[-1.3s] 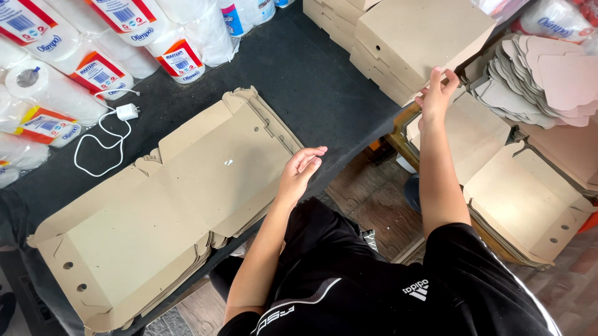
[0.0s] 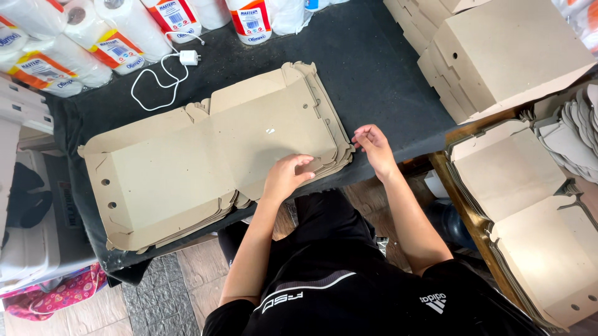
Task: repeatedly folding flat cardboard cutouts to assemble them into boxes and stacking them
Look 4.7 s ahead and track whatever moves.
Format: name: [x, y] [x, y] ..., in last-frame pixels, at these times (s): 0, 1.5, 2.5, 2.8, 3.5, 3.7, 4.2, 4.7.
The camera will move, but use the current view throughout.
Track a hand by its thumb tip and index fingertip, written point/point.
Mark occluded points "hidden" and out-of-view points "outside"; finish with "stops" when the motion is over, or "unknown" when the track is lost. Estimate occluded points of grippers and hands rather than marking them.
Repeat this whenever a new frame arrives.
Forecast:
brown cardboard pizza box: [217, 157] [219, 158] [220, 166] [220, 168] [231, 176] stops
left hand: [312, 176]/[312, 159] [298, 161]/[297, 156] [301, 165]/[303, 160] [301, 169]/[303, 165] [312, 190]/[317, 186] [314, 191]/[319, 187] [314, 192]/[318, 189] [313, 187]/[318, 183]
right hand: [358, 135]/[356, 132] [346, 132]/[343, 116] [309, 159]/[321, 122] [321, 144]/[324, 120] [315, 89]/[307, 80] [322, 85]/[310, 81] [299, 99]/[297, 98] [311, 85]/[309, 81]

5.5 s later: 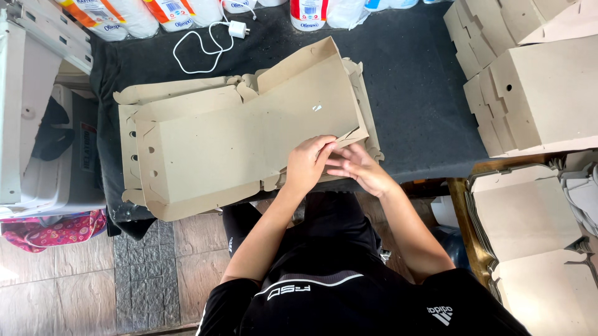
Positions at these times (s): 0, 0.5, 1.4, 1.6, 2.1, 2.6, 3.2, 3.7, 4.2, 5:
brown cardboard pizza box: [257, 133] [270, 130] [277, 125] [282, 125] [293, 123] [290, 120] [288, 120] [288, 116] [296, 115] [302, 107]
left hand: [333, 145]/[336, 139] [350, 154]/[358, 137] [245, 183]/[244, 176] [252, 177]/[252, 172] [272, 167]/[275, 164] [285, 163]/[286, 161] [287, 162]/[286, 158] [253, 158]/[234, 142] [273, 162]/[269, 146] [295, 169]/[299, 153]
right hand: [342, 165]/[338, 146] [305, 169]/[309, 143] [319, 144]/[323, 129] [311, 146]/[311, 134] [314, 141]/[320, 133] [305, 155]/[319, 138] [309, 154]/[311, 148] [313, 160]/[311, 162] [313, 176]/[308, 180] [308, 160]/[311, 134]

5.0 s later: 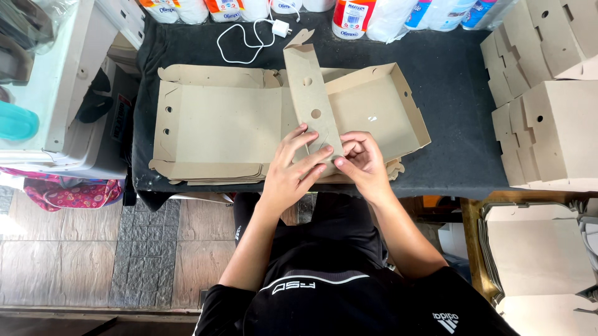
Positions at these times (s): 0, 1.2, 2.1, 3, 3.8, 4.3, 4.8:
brown cardboard pizza box: [341, 107] [347, 110] [349, 113] [337, 122] [341, 127] [342, 128] [350, 126]
left hand: [325, 165]/[333, 150] [335, 163]/[326, 131] [340, 170]/[315, 145] [340, 181]/[330, 157] [344, 194]/[334, 171] [345, 191]/[334, 167] [337, 192]/[330, 173]
right hand: [336, 160]/[343, 136] [337, 160]/[341, 154] [337, 161]/[329, 154] [349, 98]/[346, 82] [327, 68]/[320, 52] [330, 76]/[321, 67] [348, 60]/[339, 57]

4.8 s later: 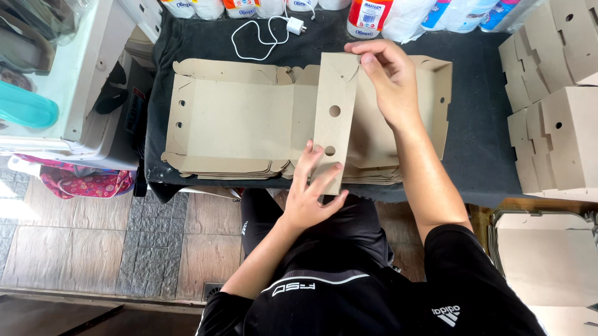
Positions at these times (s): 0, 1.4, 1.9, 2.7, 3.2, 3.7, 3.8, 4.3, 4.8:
left hand: [345, 188]/[339, 168] [283, 160]/[293, 148] [279, 162]/[290, 149] [287, 161]/[295, 150] [307, 158]/[297, 143] [305, 159]/[292, 140] [302, 158]/[291, 140] [293, 163]/[264, 126] [302, 177]/[272, 137]
right hand: [364, 53]/[354, 51] [362, 90]/[349, 76] [375, 65]/[354, 65] [367, 79]/[353, 71] [365, 84]/[355, 76] [356, 83]/[352, 78] [361, 81]/[358, 76] [418, 91]/[418, 72] [495, 158]/[515, 96]

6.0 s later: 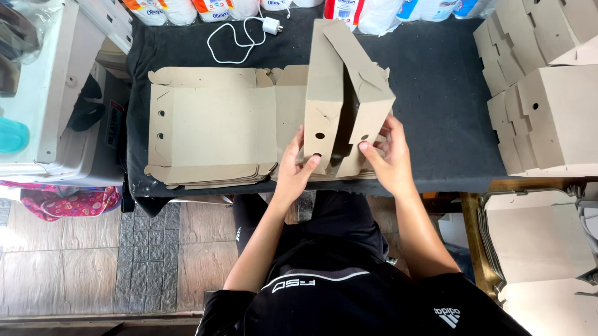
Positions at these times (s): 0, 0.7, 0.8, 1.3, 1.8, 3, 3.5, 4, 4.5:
brown cardboard pizza box: [346, 98] [323, 99] [317, 98] [317, 105] [373, 103] outside outside stops
left hand: [319, 157]/[300, 127] [337, 169]/[312, 143] [329, 165]/[307, 149] [303, 155]/[283, 139] [337, 165]/[331, 147] [406, 186]/[410, 181] [405, 173]/[407, 164] [385, 162]/[386, 150] [354, 176]/[356, 155]
right hand: [360, 144]/[380, 113] [325, 170]/[332, 140] [326, 174]/[328, 147] [340, 177]/[346, 167] [380, 177]/[388, 163] outside outside [473, 144]/[481, 140] [393, 157]/[393, 152]

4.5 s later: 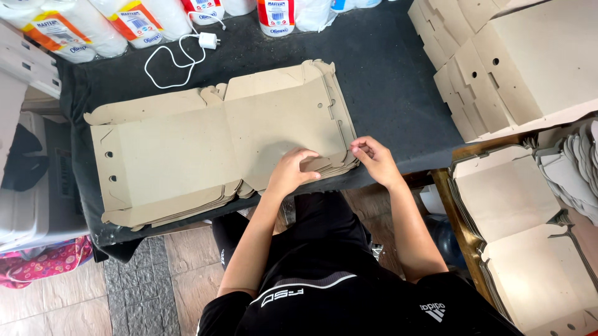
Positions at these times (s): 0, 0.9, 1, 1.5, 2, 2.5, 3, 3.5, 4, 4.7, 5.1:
brown cardboard pizza box: [224, 145] [230, 154] [231, 155] [230, 156] [233, 155] [241, 155] [243, 154] [244, 152] [257, 131] [274, 120] [273, 118]
left hand: [319, 176]/[318, 155] [314, 157]/[317, 153] [313, 158]/[317, 153] [315, 168]/[317, 159] [317, 183]/[322, 179] [318, 195]/[325, 189] [321, 200]/[326, 194] [321, 196]/[327, 191] [327, 155]/[331, 147] [294, 170]/[290, 147] [238, 186]/[240, 177]
right hand: [354, 150]/[352, 144] [343, 141]/[347, 119] [336, 140]/[344, 118] [313, 160]/[334, 121] [333, 121]/[335, 107] [348, 102]/[340, 92] [334, 99]/[334, 103] [338, 95]/[335, 95] [340, 134]/[333, 125] [324, 144]/[328, 127] [330, 128]/[326, 121]

